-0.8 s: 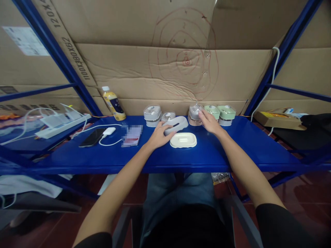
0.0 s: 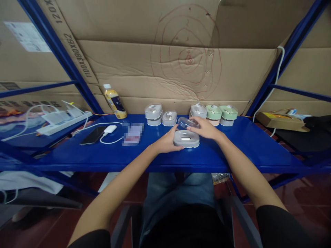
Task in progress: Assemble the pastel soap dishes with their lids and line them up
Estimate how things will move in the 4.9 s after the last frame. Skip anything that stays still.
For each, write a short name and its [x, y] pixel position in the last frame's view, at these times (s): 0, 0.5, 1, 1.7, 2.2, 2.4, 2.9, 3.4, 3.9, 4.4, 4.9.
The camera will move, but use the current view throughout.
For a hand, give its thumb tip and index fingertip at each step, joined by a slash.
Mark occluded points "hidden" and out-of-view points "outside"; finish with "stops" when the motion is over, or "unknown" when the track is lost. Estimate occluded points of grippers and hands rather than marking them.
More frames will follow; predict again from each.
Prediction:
grey soap dish: [186, 139] [183, 138] [183, 138] [182, 135] [183, 127] [185, 121] [183, 118] stops
grey soap dish: [170, 118] [170, 118] [170, 118] [170, 118] [170, 118] [170, 118] [169, 118] [170, 132] [184, 136] [184, 134] [182, 132]
clear soap dish lid: [187, 124] [183, 134] [183, 134] [182, 132] [183, 124] [184, 118] [183, 116] stops
clear soap dish lid: [170, 116] [170, 116] [170, 116] [170, 116] [170, 116] [170, 116] [168, 115] [170, 130] [184, 133] [198, 118] [197, 112]
left hand: [183, 149]/[181, 125] [184, 148]/[178, 124] [184, 148]/[180, 128] [180, 144]/[180, 128] [182, 133]/[179, 124] [185, 127]/[181, 120] [181, 128]/[174, 115] [178, 139]/[167, 127] [184, 146]/[183, 124] [180, 141]/[182, 136] [178, 137]/[179, 133]
right hand: [186, 129]/[187, 121] [180, 143]/[181, 128] [180, 145]/[181, 128] [185, 141]/[182, 123] [192, 124]/[193, 125] [196, 120]/[196, 123] [195, 120]/[196, 124] [194, 120]/[196, 125] [184, 147]/[179, 124] [194, 124]/[197, 117] [197, 116]/[198, 114]

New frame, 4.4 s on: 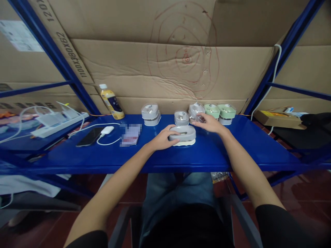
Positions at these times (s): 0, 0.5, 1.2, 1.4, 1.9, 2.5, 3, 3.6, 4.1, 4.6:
grey soap dish: [183, 134] [180, 132] [180, 138] [179, 138] [173, 139] [168, 119] stops
grey soap dish: [150, 111] [150, 111] [150, 111] [150, 111] [150, 111] [150, 111] [154, 110] [159, 106] [184, 137] [183, 136]
clear soap dish lid: [197, 117] [196, 111] [181, 134] [180, 135] [174, 136] [167, 117] stops
clear soap dish lid: [150, 109] [150, 109] [150, 109] [150, 109] [150, 109] [150, 109] [154, 108] [159, 104] [183, 134] [183, 133]
left hand: [179, 141]/[181, 136] [177, 137]/[177, 133] [181, 148]/[176, 123] [182, 148]/[177, 123] [170, 148]/[169, 132] [169, 125]/[163, 119] [160, 113]/[148, 104] [161, 113]/[152, 102] [180, 147]/[182, 125] [180, 145]/[181, 130]
right hand: [192, 123]/[196, 116] [195, 116]/[196, 114] [181, 147]/[174, 129] [180, 146]/[174, 129] [180, 141]/[179, 122] [183, 129]/[184, 124] [180, 134]/[180, 128] [182, 126]/[182, 120] [183, 143]/[178, 124] [183, 139]/[182, 127]

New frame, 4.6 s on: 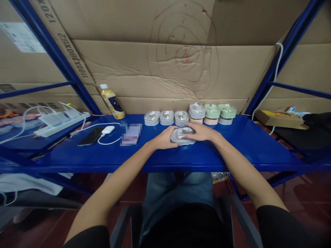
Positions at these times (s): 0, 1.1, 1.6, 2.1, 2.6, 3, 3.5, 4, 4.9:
grey soap dish: [183, 136] [183, 135] [184, 136] [182, 137] [174, 123] [178, 108] [181, 110] stops
grey soap dish: [152, 118] [152, 118] [152, 118] [152, 118] [152, 118] [152, 118] [152, 118] [154, 117] [181, 137]
clear soap dish lid: [183, 133] [197, 112] [186, 124] [182, 134] [174, 121] [178, 106] [181, 108] stops
clear soap dish lid: [152, 116] [152, 116] [152, 116] [152, 116] [152, 116] [152, 116] [152, 116] [154, 115] [180, 134]
left hand: [180, 145]/[181, 129] [182, 142]/[181, 135] [183, 146]/[180, 125] [184, 149]/[179, 120] [175, 137]/[172, 120] [184, 113]/[172, 105] [170, 106]/[161, 101] [159, 122]/[151, 114] [179, 150]/[182, 126]
right hand: [183, 138]/[182, 127] [192, 116]/[197, 107] [185, 134]/[185, 115] [181, 146]/[176, 127] [189, 120]/[189, 112] [211, 102]/[205, 105] [209, 103]/[202, 107] [206, 104]/[201, 110] [179, 145]/[175, 126]

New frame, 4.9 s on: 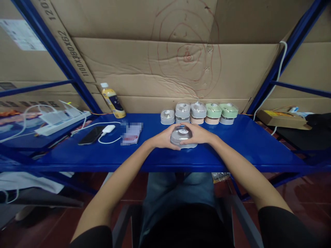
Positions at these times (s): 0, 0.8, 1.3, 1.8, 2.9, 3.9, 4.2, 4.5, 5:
grey soap dish: [183, 120] [183, 120] [183, 120] [183, 120] [183, 120] [183, 120] [183, 120] [181, 121] [169, 121]
grey soap dish: [168, 117] [168, 117] [168, 117] [168, 117] [168, 117] [168, 117] [168, 117] [167, 120] [156, 120]
grey soap dish: [183, 110] [183, 110] [183, 110] [183, 110] [183, 110] [183, 110] [183, 110] [181, 110] [169, 110]
grey soap dish: [183, 137] [179, 124] [182, 132] [186, 137] [185, 137] [165, 108] [168, 110] [168, 110] [155, 110]
grey soap dish: [198, 110] [198, 110] [198, 110] [198, 110] [198, 110] [198, 110] [198, 110] [196, 110] [183, 109]
pink soap dish: [197, 121] [197, 121] [197, 121] [197, 121] [197, 121] [197, 121] [197, 121] [196, 121] [184, 120]
green soap dish: [214, 110] [214, 110] [214, 110] [214, 110] [214, 110] [214, 110] [214, 110] [211, 110] [199, 110]
pink soap dish: [212, 121] [212, 121] [212, 121] [212, 121] [212, 121] [212, 121] [212, 121] [209, 120] [197, 121]
green soap dish: [229, 110] [229, 110] [229, 110] [229, 110] [229, 110] [229, 110] [229, 110] [227, 110] [214, 110]
grey soap dish: [227, 121] [227, 121] [227, 121] [227, 121] [227, 121] [227, 121] [227, 121] [224, 121] [211, 121]
clear soap dish lid: [183, 107] [183, 107] [183, 107] [183, 107] [183, 107] [183, 107] [183, 107] [181, 108] [169, 108]
clear soap dish lid: [182, 134] [198, 113] [199, 118] [196, 122] [184, 133] [165, 106] [168, 108] [168, 108] [155, 108]
clear soap dish lid: [229, 108] [229, 108] [229, 108] [229, 108] [229, 108] [229, 108] [229, 108] [227, 108] [214, 108]
left hand: [180, 149]/[183, 125] [176, 127]/[177, 128] [181, 136]/[181, 133] [181, 147]/[183, 123] [184, 148]/[183, 124] [171, 111]/[156, 105] [170, 107]/[158, 106] [161, 104]/[158, 106] [148, 104]/[148, 108]
right hand: [180, 145]/[176, 125] [195, 119]/[198, 114] [195, 121]/[199, 119] [190, 130]/[191, 118] [185, 145]/[178, 127] unknown

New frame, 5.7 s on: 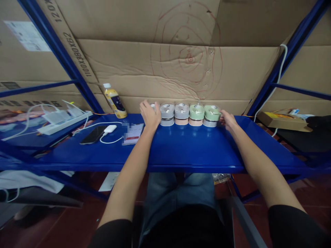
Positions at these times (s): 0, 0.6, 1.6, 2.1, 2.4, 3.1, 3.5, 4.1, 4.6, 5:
green soap dish: [213, 112] [219, 107] [185, 137] [185, 137] [184, 132] [185, 133] [187, 137] stops
clear soap dish lid: [213, 110] [220, 104] [186, 134] [201, 124] [205, 124] [207, 124] [207, 123] [204, 125] [189, 135] [188, 135]
left hand: [156, 104]/[149, 100] [182, 117]/[178, 106] [184, 147]/[183, 130] [182, 145]/[185, 132] [181, 137]/[182, 133] [181, 138]/[183, 132] [183, 146]/[185, 129] [185, 147]/[182, 126] [187, 148]/[182, 121] [187, 148]/[183, 122]
right hand: [218, 110]/[221, 114] [230, 103]/[231, 107] [188, 132]/[188, 129] [195, 129]/[194, 121] [200, 128]/[201, 125] [200, 130]/[202, 124] [199, 128]/[201, 121] [197, 131]/[198, 122] [188, 145]/[183, 128] [186, 145]/[181, 129]

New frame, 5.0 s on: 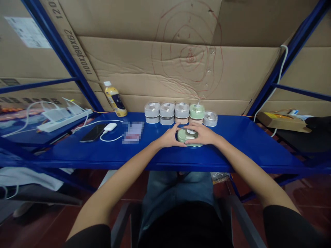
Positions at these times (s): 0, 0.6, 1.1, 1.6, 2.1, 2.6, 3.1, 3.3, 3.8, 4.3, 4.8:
green soap dish: [188, 136] [216, 140] [226, 120] [224, 118] stops
grey soap dish: [210, 119] [210, 119] [210, 119] [209, 120] [203, 136] [188, 135] [181, 123] [190, 134] [193, 139] [189, 138] [190, 138]
clear soap dish lid: [188, 134] [217, 137] [226, 117] [224, 115] stops
clear soap dish lid: [210, 116] [210, 116] [210, 116] [209, 118] [202, 133] [209, 124] [209, 123] [210, 122] [194, 134] [189, 135] [189, 135]
left hand: [187, 147]/[183, 121] [186, 141]/[184, 125] [186, 141]/[184, 126] [185, 141]/[183, 127] [186, 148]/[185, 125] [185, 142]/[186, 136] [177, 126]/[177, 126] [184, 140]/[185, 135] [184, 149]/[186, 123] [186, 149]/[184, 120] [185, 150]/[185, 120]
right hand: [186, 144]/[181, 128] [211, 143]/[213, 130] [227, 115]/[232, 117] [207, 126]/[208, 117] [197, 142]/[200, 128] [200, 128]/[201, 119] [201, 127]/[203, 118] [201, 126]/[203, 117] [193, 143]/[189, 127] [190, 147]/[180, 130] [190, 147]/[179, 129]

